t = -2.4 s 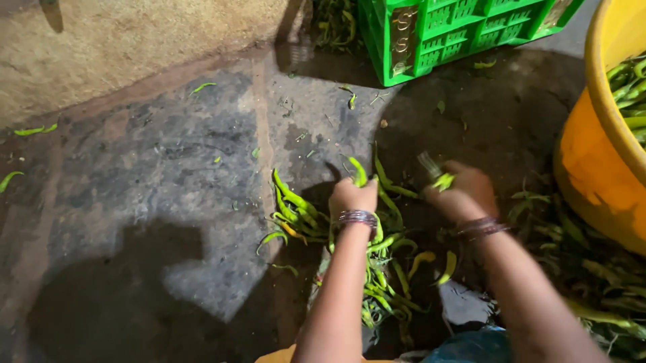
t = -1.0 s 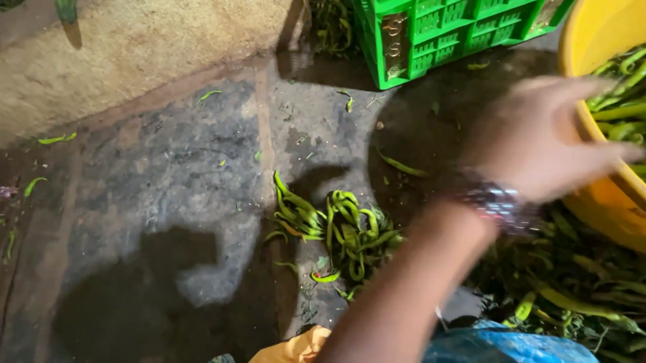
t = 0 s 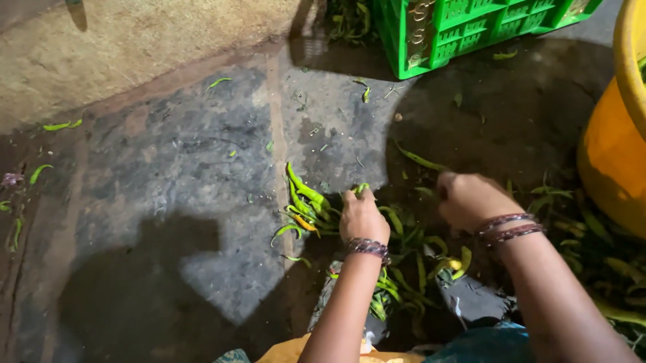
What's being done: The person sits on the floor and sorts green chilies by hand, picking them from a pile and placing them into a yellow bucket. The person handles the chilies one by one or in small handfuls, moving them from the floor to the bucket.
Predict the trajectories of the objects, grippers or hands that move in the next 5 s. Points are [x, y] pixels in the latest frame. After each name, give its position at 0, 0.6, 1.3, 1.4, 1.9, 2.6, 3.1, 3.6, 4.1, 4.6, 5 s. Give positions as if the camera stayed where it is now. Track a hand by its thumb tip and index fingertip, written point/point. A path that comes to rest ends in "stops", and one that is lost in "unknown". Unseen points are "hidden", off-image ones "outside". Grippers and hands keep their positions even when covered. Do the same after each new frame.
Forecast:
handful of green chilies: [360, 191] [344, 225] [320, 226] [311, 216] [351, 217] [318, 230] [363, 232] [333, 237] [351, 260] [327, 245] [394, 287]
handful of green chilies: hidden [400, 205] [376, 250] [382, 243] [430, 205] [438, 176] [432, 189] [426, 201] [422, 211] [429, 195] [435, 181]
left hand: [372, 213]/[365, 196] [355, 234]/[354, 219] [301, 208]/[309, 210] [316, 210]/[315, 209] [370, 233]/[349, 227] [324, 240]/[328, 208] [369, 249]/[356, 239] [336, 246]/[335, 234] [352, 283]/[341, 269] [346, 247]/[337, 232] [374, 291]/[383, 281]
right hand: [444, 206]/[439, 194] [405, 213]/[412, 198] [379, 267]/[398, 250] [394, 259]/[406, 244] [418, 235]/[426, 223] [430, 192]/[417, 175] [406, 241]/[380, 230] [405, 242]/[394, 229] [415, 226]/[414, 204] [407, 266]/[405, 248] [420, 206]/[421, 198]

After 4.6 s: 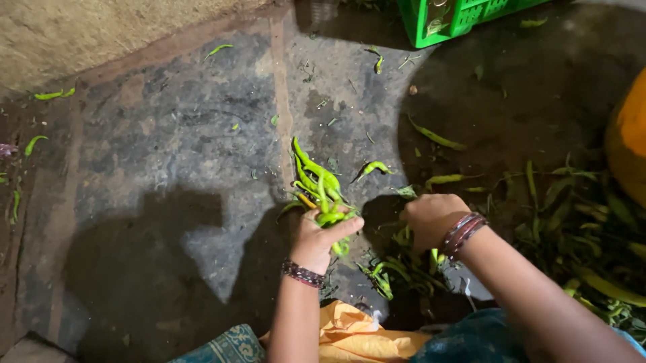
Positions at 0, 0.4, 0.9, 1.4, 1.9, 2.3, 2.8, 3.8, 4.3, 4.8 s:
handful of green chilies: [334, 222] [403, 265] [409, 269] [341, 217] [380, 231] [387, 232] [384, 224] [379, 169] hidden hidden
handful of green chilies: [444, 171] [451, 156] [418, 196] [421, 191] [443, 165] [432, 169] [441, 162] [635, 104] hidden hidden
left hand: [355, 224]/[346, 209] [382, 269]/[392, 259] [396, 273]/[400, 265] [359, 214]/[354, 201] [383, 208]/[390, 206] [403, 218]/[405, 211] [395, 217]/[392, 201] [390, 156]/[393, 128] [514, 110]/[496, 86] [377, 172]/[376, 167]
right hand: [417, 245]/[415, 226] [434, 182]/[435, 174] [422, 224]/[428, 201] [431, 216]/[431, 196] [426, 192]/[421, 185] [415, 200]/[416, 190] [428, 190]/[429, 175] [503, 75]/[526, 64] unknown

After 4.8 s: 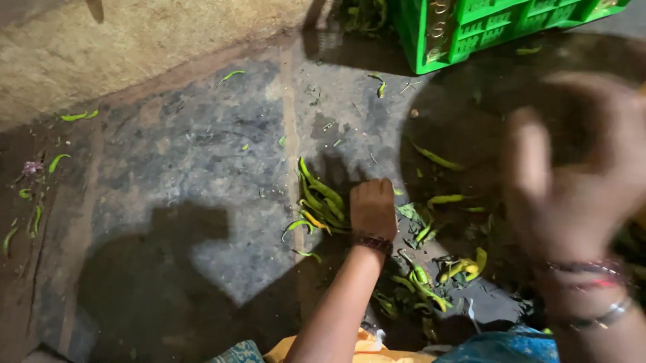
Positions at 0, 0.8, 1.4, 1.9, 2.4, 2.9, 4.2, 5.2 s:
bunch of long green chilies: [323, 198] [357, 208] [347, 212] [339, 219] [367, 224] [344, 233] [313, 213] [387, 207]
long curved green chili: hidden [363, 176] [363, 176] [363, 176] [363, 176] [363, 163] [486, 128] [446, 184]
left hand: [386, 193]/[385, 187] [372, 200]/[358, 203] [354, 212]/[336, 210] [358, 218]/[347, 217] [375, 230]/[365, 226] [338, 219]/[361, 214] [326, 204]/[316, 208] [403, 220]/[391, 221]
right hand: [518, 119]/[540, 94] [459, 152]/[470, 141] [414, 195]/[410, 167] [415, 202]/[413, 171] [407, 206]/[403, 178] [382, 202]/[368, 183] [505, 156]/[505, 142] [451, 214]/[452, 204]

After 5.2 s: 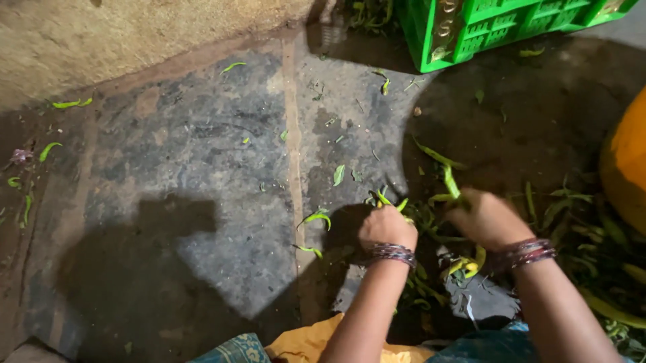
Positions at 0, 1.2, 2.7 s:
bunch of long green chilies: [391, 205] [331, 218] [402, 186]
long curved green chili: [450, 183] [435, 187] [411, 174]
left hand: [405, 218]/[393, 219] [334, 212]/[335, 204] [432, 185]/[424, 178]
right hand: [454, 213]/[455, 203] [421, 211]/[426, 201] [449, 172]/[434, 163]

